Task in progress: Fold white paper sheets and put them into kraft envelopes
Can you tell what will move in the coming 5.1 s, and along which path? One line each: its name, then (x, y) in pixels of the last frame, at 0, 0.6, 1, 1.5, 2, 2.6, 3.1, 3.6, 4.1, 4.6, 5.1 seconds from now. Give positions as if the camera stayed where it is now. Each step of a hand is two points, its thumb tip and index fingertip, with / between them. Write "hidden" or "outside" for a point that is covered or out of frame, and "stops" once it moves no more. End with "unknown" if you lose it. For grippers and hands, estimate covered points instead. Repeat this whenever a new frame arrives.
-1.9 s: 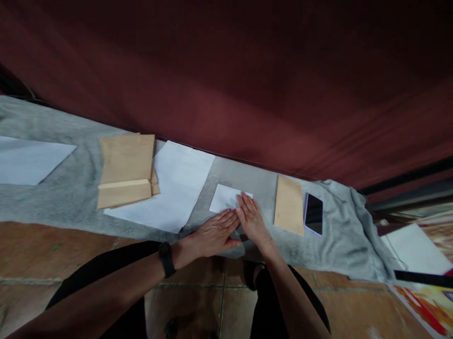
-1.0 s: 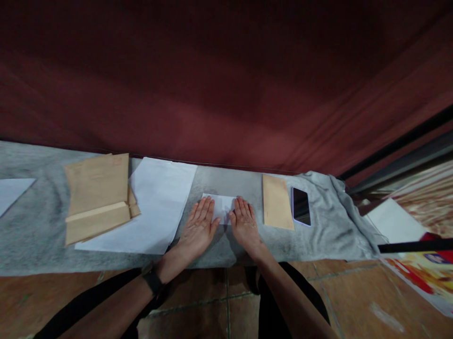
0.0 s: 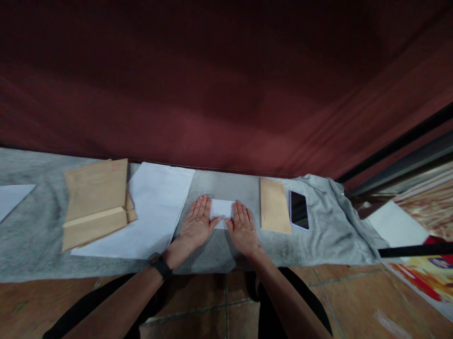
left hand: (217, 218)/(208, 200) (214, 217)/(202, 199) (208, 215)/(199, 200) (216, 227)/(218, 209) (215, 233)/(215, 213) (211, 231)/(204, 209) (215, 233)/(202, 209) (224, 238)/(222, 216) (229, 246)/(228, 220) (226, 241)/(229, 222) (218, 222)/(215, 206)
right hand: (228, 220)/(235, 206) (230, 221)/(236, 206) (234, 221)/(237, 207) (226, 225)/(227, 208) (221, 232)/(225, 213) (225, 232)/(233, 212) (227, 234)/(236, 213) (231, 232)/(236, 213) (230, 229)/(232, 212) (226, 225)/(227, 209) (227, 223)/(233, 207)

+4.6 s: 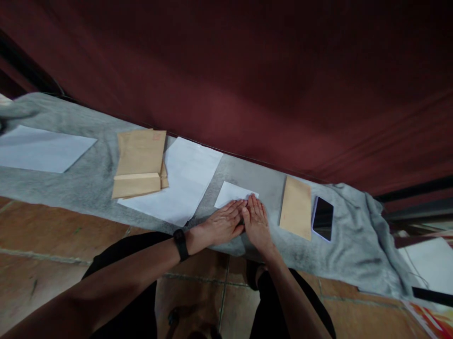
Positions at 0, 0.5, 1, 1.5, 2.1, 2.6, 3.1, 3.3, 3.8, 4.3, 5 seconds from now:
left hand: (241, 227)/(247, 210) (236, 207)/(236, 191) (231, 202)/(228, 185) (249, 216)/(254, 204) (253, 209)/(257, 200) (252, 208)/(257, 197) (246, 209)/(251, 196) (245, 209)/(248, 195) (235, 204)/(237, 189) (232, 193)/(235, 186) (233, 182)/(230, 184)
right hand: (244, 212)/(247, 198) (245, 210)/(253, 197) (249, 211)/(258, 198) (236, 227)/(242, 211) (229, 239)/(234, 219) (242, 231)/(234, 220) (250, 223)/(242, 219) (251, 220)/(242, 216) (251, 212)/(243, 209) (249, 207)/(241, 205) (242, 212)/(239, 191)

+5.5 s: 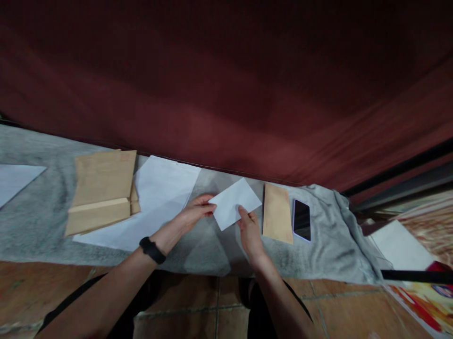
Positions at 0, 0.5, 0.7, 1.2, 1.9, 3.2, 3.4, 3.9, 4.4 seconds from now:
folded white paper sheet: (235, 202) (223, 215) stops
left hand: (219, 207)/(218, 202) (209, 205)/(213, 199) (216, 210)/(220, 199) (226, 225)/(219, 205) (218, 224)/(211, 203) (224, 234)/(228, 215) (223, 233)/(227, 215) (219, 227)/(223, 211) (215, 221)/(213, 203)
right hand: (241, 208)/(238, 204) (239, 216)/(238, 220) (239, 218)/(237, 223) (239, 220)/(236, 226) (242, 220)/(240, 224) (225, 221)/(227, 208) (225, 223)/(229, 209) (226, 223)/(234, 209) (230, 223)/(240, 211)

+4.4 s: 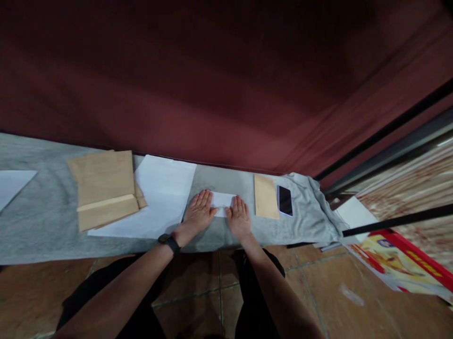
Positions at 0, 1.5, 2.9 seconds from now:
left hand: (215, 209)/(211, 195) (211, 211)/(212, 198) (202, 213)/(201, 198)
right hand: (228, 210)/(235, 199) (220, 210)/(225, 198) (238, 211)/(240, 200)

